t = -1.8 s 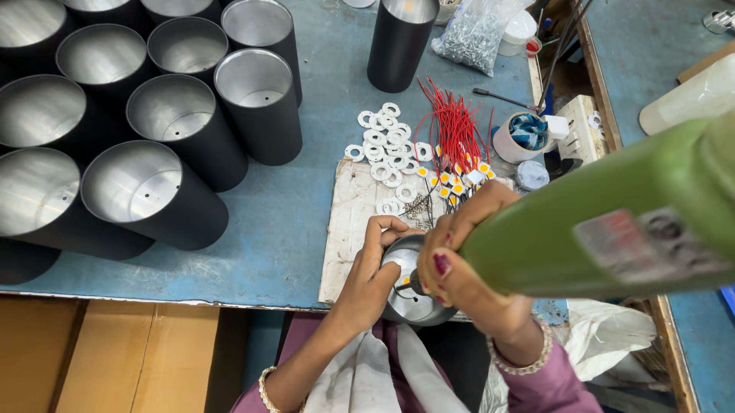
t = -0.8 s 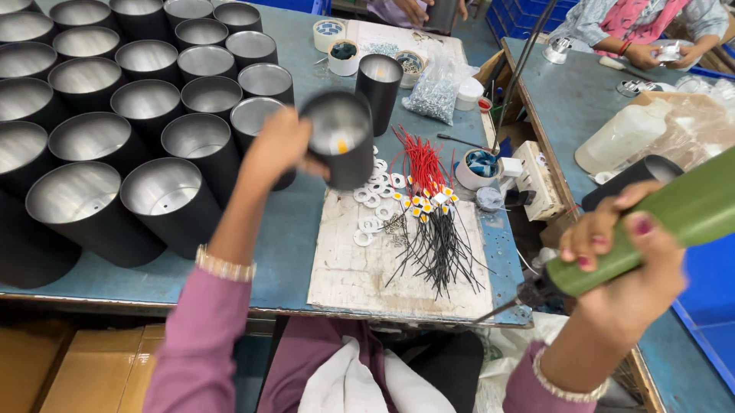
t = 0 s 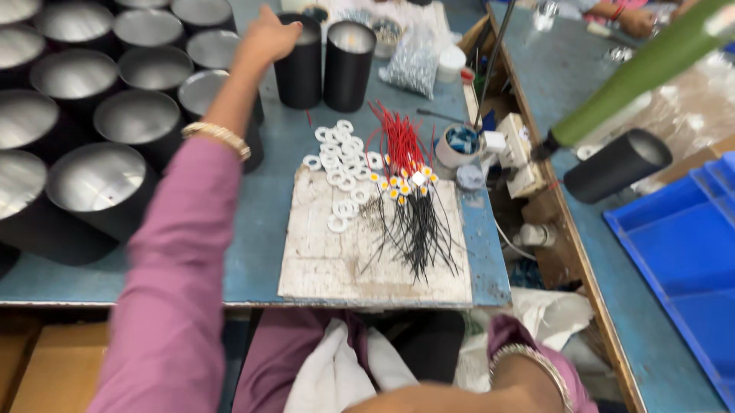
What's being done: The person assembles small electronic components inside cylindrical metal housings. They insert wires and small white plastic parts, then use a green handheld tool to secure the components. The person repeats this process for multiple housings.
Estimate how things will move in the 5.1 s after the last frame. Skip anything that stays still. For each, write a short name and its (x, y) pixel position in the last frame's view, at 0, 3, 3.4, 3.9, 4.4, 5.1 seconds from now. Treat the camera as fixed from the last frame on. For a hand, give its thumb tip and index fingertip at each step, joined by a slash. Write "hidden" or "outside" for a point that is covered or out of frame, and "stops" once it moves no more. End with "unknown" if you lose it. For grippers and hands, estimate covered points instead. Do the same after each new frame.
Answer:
right hand: outside/(442, 368) (334, 293)/(341, 278) (331, 309)/(335, 289) (363, 345)/(375, 305) (355, 330)/(373, 294) (348, 311)/(359, 285)

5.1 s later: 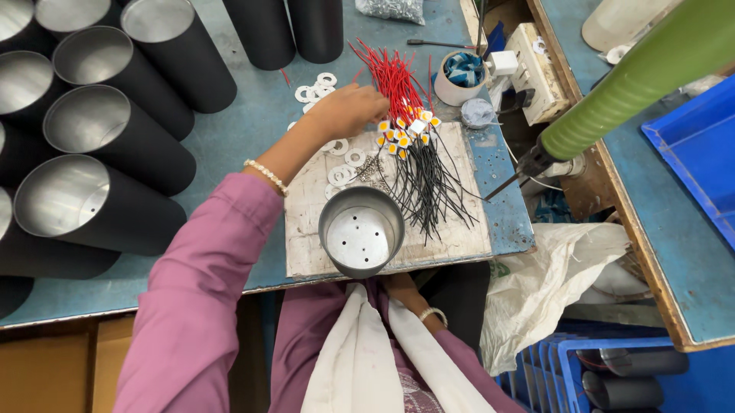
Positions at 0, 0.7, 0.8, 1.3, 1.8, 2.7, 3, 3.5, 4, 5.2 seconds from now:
black cylindrical metal housing: (362, 232) (362, 232) (362, 232) (362, 232) (362, 232) (362, 232) (362, 232) (362, 232) (362, 232) (380, 257)
LED chip with red and black wires: (384, 115) (373, 284) (396, 315) (384, 301) (427, 241) (373, 227) (388, 231) (389, 226) (387, 212) (376, 238)
left hand: (393, 118)/(400, 113) (343, 295)/(342, 273) (360, 317)/(361, 295) (350, 310)/(350, 294) (243, 253)/(244, 237) (337, 229)/(335, 224) (346, 229)/(344, 221) (348, 231)/(349, 220) (347, 232)/(348, 210) (352, 251)/(355, 244)
right hand: (367, 273)/(375, 245) (479, 361)/(465, 330) (492, 355)/(485, 312) (453, 325)/(439, 313) (504, 263)/(500, 245) (402, 226)/(395, 207) (406, 228)/(391, 212) (404, 227)/(394, 211) (396, 226)/(405, 218) (390, 247)/(407, 245)

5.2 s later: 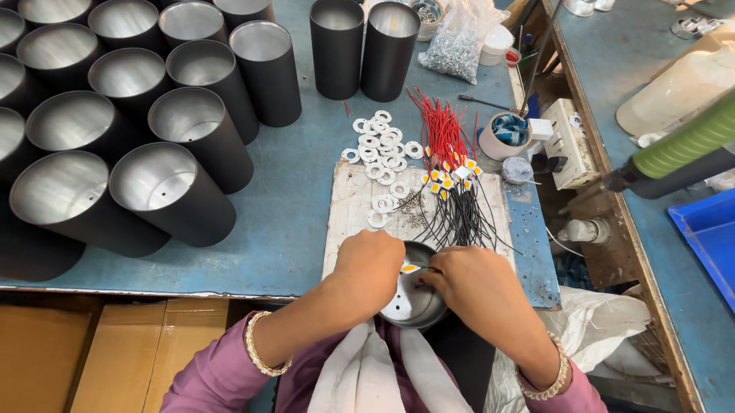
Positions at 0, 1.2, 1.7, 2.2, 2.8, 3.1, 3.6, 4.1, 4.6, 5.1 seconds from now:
black cylindrical metal housing: (413, 287) (409, 262) stops
LED chip with red and black wires: (409, 268) (416, 247) (417, 248) (412, 242) (413, 238) (413, 237) (413, 237) (415, 237) (415, 241) (422, 234)
small paste spatula: hidden hidden (523, 181) hidden hidden hidden (526, 184) (548, 205) (580, 237) (425, 243)
left hand: (382, 277)/(385, 271) (402, 253)/(409, 242) (408, 256)/(410, 246) (403, 250)/(404, 245) (400, 244)/(404, 240) (402, 242)/(404, 239) (403, 245)/(406, 240) (403, 245)/(408, 239) (400, 246)/(409, 242) (403, 234)/(412, 242)
right hand: (423, 279)/(439, 281) (452, 237)/(451, 223) (536, 194)/(540, 182) (539, 178)/(539, 174) (530, 167)/(528, 167) (539, 166)/(534, 168) (545, 174)/(541, 176) (563, 180)/(564, 178) (598, 261)/(598, 253) (457, 269)/(463, 260)

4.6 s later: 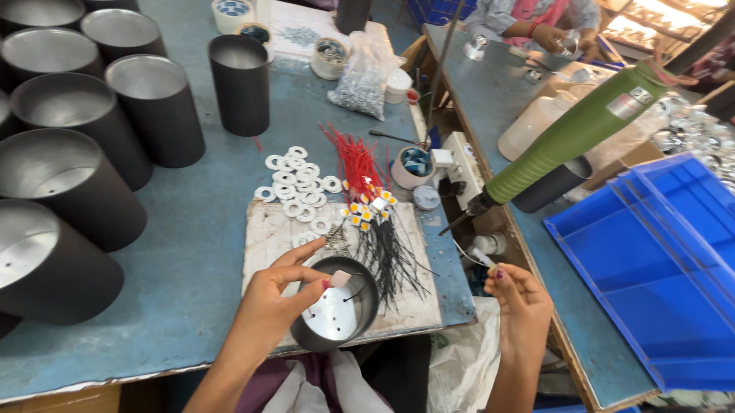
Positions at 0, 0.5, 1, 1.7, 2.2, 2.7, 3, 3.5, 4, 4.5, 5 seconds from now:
LED chip with red and black wires: (340, 279) (346, 271) (346, 267) (346, 263) (347, 262) (346, 264) (338, 267) (334, 273) (336, 270) (341, 275) (344, 276)
small paste spatula: (483, 258) (362, 285) (349, 281) (346, 283) (354, 282) (385, 255) (431, 261) (438, 210) (430, 211) stops
left hand: (325, 286)/(334, 281) (327, 273)/(337, 280) (328, 273)/(339, 282) (327, 266)/(340, 274) (326, 262)/(340, 271) (326, 267)/(337, 276) (321, 276)/(332, 274) (319, 280)/(328, 276) (321, 277)/(329, 273) (327, 282)/(336, 277) (329, 284)/(338, 278)
right hand: (501, 273)/(500, 266) (383, 302)/(388, 293) (366, 306)/(367, 296) (379, 309)/(368, 295) (393, 306)/(381, 286) (416, 268)/(417, 260) (448, 268)/(449, 263) (449, 211)/(448, 206) (414, 317)/(405, 310) (300, 351)/(299, 316) (319, 393)/(316, 364)

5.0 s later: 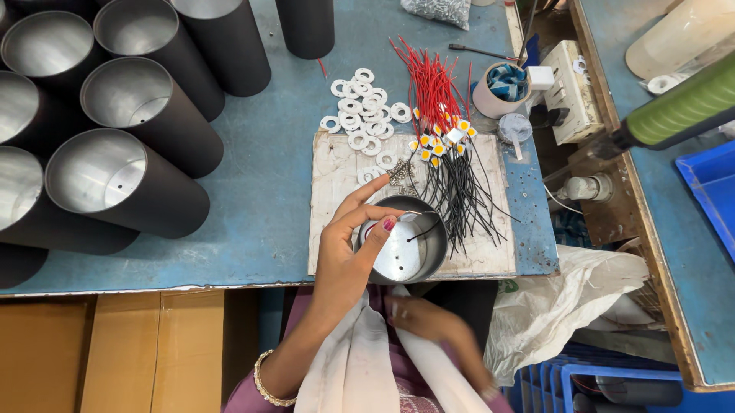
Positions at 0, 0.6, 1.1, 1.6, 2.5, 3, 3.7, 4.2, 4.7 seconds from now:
black cylindrical metal housing: (403, 240) (403, 240) (403, 240) (403, 240) (410, 275) (405, 274) (406, 267) (411, 270) (416, 269)
LED chip with red and black wires: (409, 216) (412, 219) (410, 219) (404, 231) (406, 265) (408, 268) (398, 265) (404, 269) (408, 271)
left hand: (393, 222)/(403, 217) (394, 223)/(404, 213) (372, 229)/(372, 221) (380, 247)/(377, 241) (366, 279)/(374, 272) (395, 272)/(391, 260) (393, 276)/(386, 261) (397, 277)/(393, 259) (380, 270)/(389, 247)
right hand: (381, 317)/(380, 292) (444, 240)/(440, 217) (440, 233)/(439, 217) (426, 233)/(419, 220) (426, 273)/(422, 263) (423, 276)/(419, 267) (465, 301)/(437, 273) (429, 324)/(422, 281) (412, 336)/(427, 280)

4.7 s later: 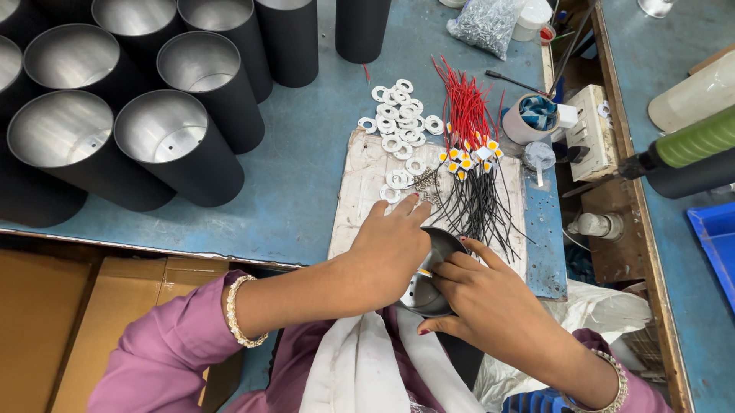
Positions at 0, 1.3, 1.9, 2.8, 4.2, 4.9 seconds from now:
left hand: (396, 269)/(407, 248) (409, 268)/(410, 244) (411, 269)/(413, 247) (417, 266)/(421, 250) (420, 268)/(421, 251) (420, 271)/(422, 254)
right hand: (421, 334)/(441, 284) (418, 326)/(438, 283) (420, 329)/(440, 289) (427, 334)/(447, 283) (421, 339)/(444, 281) (457, 326)/(457, 279)

